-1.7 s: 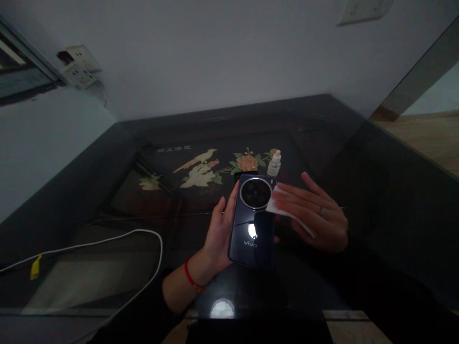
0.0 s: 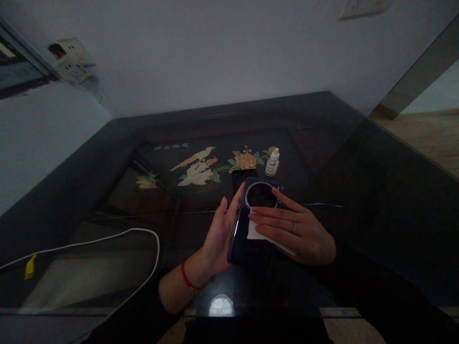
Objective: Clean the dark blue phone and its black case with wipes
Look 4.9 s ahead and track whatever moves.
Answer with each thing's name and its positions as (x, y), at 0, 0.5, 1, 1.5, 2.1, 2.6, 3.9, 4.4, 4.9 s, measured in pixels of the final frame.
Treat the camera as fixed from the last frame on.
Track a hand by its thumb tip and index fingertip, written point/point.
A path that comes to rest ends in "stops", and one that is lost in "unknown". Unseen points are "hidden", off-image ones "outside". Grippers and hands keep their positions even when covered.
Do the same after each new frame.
dark blue phone: (254, 222) (258, 227) (256, 226) (253, 221) (251, 218) (249, 217) (240, 206) (235, 194) (257, 192)
black phone case: (241, 179) (241, 179) (241, 179) (241, 179) (241, 179) (241, 179) (241, 179) (241, 179) (237, 199)
white wipe: (264, 233) (280, 203) (260, 211) (269, 197) (258, 206) (262, 204) (290, 190) stops
left hand: (229, 195)/(246, 185) (235, 200)/(252, 187) (233, 199)/(249, 186) (228, 196)/(245, 183) (223, 193)/(238, 182) (221, 191)/(236, 180) (224, 188)/(221, 176) (220, 188)/(224, 171) (235, 195)/(233, 176)
right hand: (269, 235)/(255, 231) (284, 205)/(268, 191) (272, 220)/(253, 209) (277, 213)/(257, 204) (273, 218)/(254, 210) (275, 216)/(255, 207) (261, 198)/(257, 204) (241, 200)/(239, 203) (259, 186)/(257, 189)

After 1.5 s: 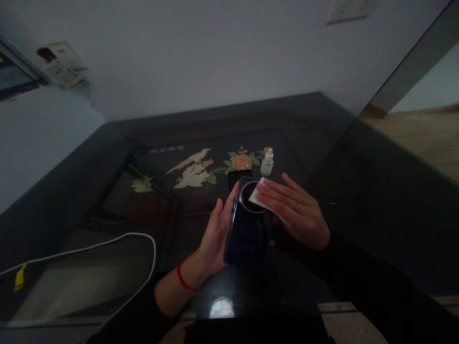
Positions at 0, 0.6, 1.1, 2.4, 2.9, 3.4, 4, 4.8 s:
dark blue phone: (248, 221) (247, 218) (244, 217) (236, 207) (231, 195) (252, 192) (250, 191) (241, 198)
black phone case: (236, 179) (236, 179) (236, 179) (236, 179) (236, 179) (232, 199) (229, 201) (239, 201)
white wipe: (263, 197) (253, 206) (256, 204) (285, 190) stops
left hand: (224, 197)/(240, 184) (219, 195)/(233, 183) (216, 192)/(231, 181) (220, 189)/(216, 177) (215, 190)/(219, 172) (231, 196)/(228, 177) (226, 191)/(222, 178) (237, 196)/(217, 181)
right hand: (271, 212)/(252, 204) (267, 218)/(249, 210) (270, 215)/(250, 207) (256, 198)/(253, 204) (237, 200)/(234, 203) (253, 186)/(252, 189) (254, 189)/(253, 190) (246, 199)/(244, 197)

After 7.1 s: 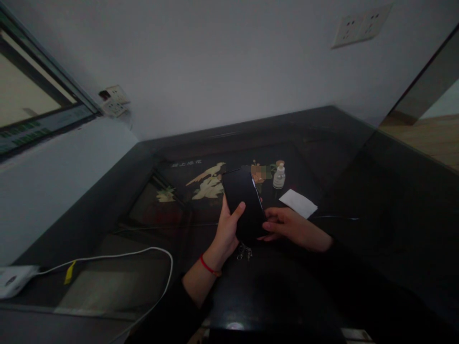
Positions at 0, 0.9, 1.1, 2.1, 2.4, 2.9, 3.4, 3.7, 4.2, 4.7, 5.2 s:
dark blue phone: (245, 204) (270, 224) (271, 225) (248, 210) (249, 210) (254, 207) stops
white wipe: (298, 204) (298, 204) (298, 204) (298, 204) (298, 204) (298, 204) (298, 204) (298, 204) (291, 201) (283, 207) (283, 207)
left hand: (246, 202)/(236, 186) (272, 226)/(261, 197) (272, 227)/(261, 200) (251, 206)/(236, 191) (245, 201)/(234, 191) (244, 202)/(244, 190) (246, 202)/(245, 193) (248, 200)/(246, 191) (246, 200)/(241, 188) stops
right hand: (259, 227)/(257, 224) (283, 191)/(271, 189) (282, 193)/(273, 192) (264, 211)/(259, 197) (261, 219)/(257, 201) (267, 213)/(262, 197) (268, 210)/(263, 198) (268, 208)/(264, 198) (289, 200)/(281, 191) (285, 199)/(282, 191) (275, 188)/(277, 182)

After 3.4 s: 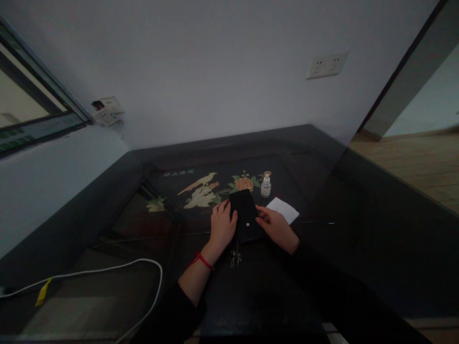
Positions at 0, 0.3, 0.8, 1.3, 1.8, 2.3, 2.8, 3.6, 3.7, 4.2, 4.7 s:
white wipe: (283, 211) (283, 211) (277, 209) (270, 215) (271, 215) (271, 215) (266, 210) stops
left hand: (236, 211)/(235, 202) (238, 208)/(236, 200) (236, 209)/(231, 197) (238, 211)/(234, 197) (238, 210)/(234, 196) (230, 211)/(232, 197) (222, 199)/(224, 204) (217, 196)/(219, 208) (219, 199)/(223, 205) (229, 204)/(225, 195) unknown
right hand: (257, 218)/(252, 206) (257, 215)/(253, 206) (275, 207)/(268, 199) (272, 206)/(269, 200) (263, 196)/(264, 191) (273, 215)/(274, 206) (284, 192)/(293, 203) (276, 194)/(280, 202) (268, 201)/(264, 197) (261, 212)/(256, 203) (260, 214)/(254, 206)

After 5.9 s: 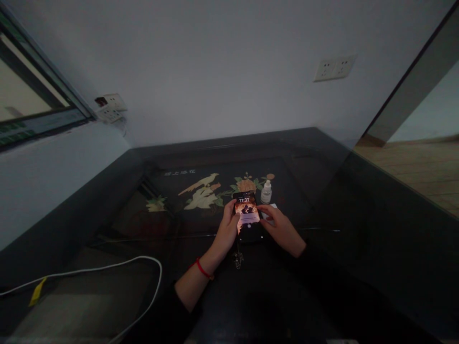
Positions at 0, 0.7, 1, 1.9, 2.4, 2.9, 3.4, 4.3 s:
dark blue phone: (248, 217) (249, 217) (248, 216) (249, 216) (242, 206) (236, 211) (237, 211) (239, 218)
left hand: (238, 211)/(236, 201) (237, 217)/(238, 201) (240, 218)/(238, 211) (241, 211)/(244, 200) (220, 201)/(221, 199) (217, 198)/(215, 195) (215, 199)/(217, 195) (218, 198)/(220, 199)
right hand: (261, 219)/(254, 209) (262, 216)/(255, 207) (263, 217)/(258, 206) (265, 208)/(260, 206) (265, 212)/(260, 205) (266, 231)/(256, 218) stops

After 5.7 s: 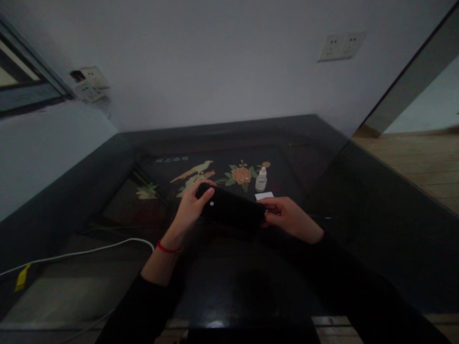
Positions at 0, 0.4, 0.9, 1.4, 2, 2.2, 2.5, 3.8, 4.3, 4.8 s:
dark blue phone: (231, 208) (230, 210) (231, 210) (230, 202) (241, 199) (239, 211) (241, 211) (249, 203) (248, 207) (245, 206)
black phone case: hidden hidden hidden hidden hidden hidden hidden (230, 198) (213, 205) (213, 206)
left hand: (214, 188)/(215, 186) (213, 189)/(213, 187) (214, 190)/(213, 188) (212, 184)/(211, 184) (214, 189)/(239, 194) (216, 197)/(247, 203) (235, 204)/(240, 193) (232, 201)/(235, 196) (214, 202)/(206, 182) (209, 204)/(203, 185)
right hand: (262, 218)/(249, 211) (260, 220)/(247, 211) (261, 222)/(247, 212) (265, 199)/(257, 192) (269, 193)/(266, 177) (267, 195)/(262, 179) (260, 198)/(259, 180) (255, 206)/(266, 175) (255, 200)/(253, 182) (250, 198)/(247, 185)

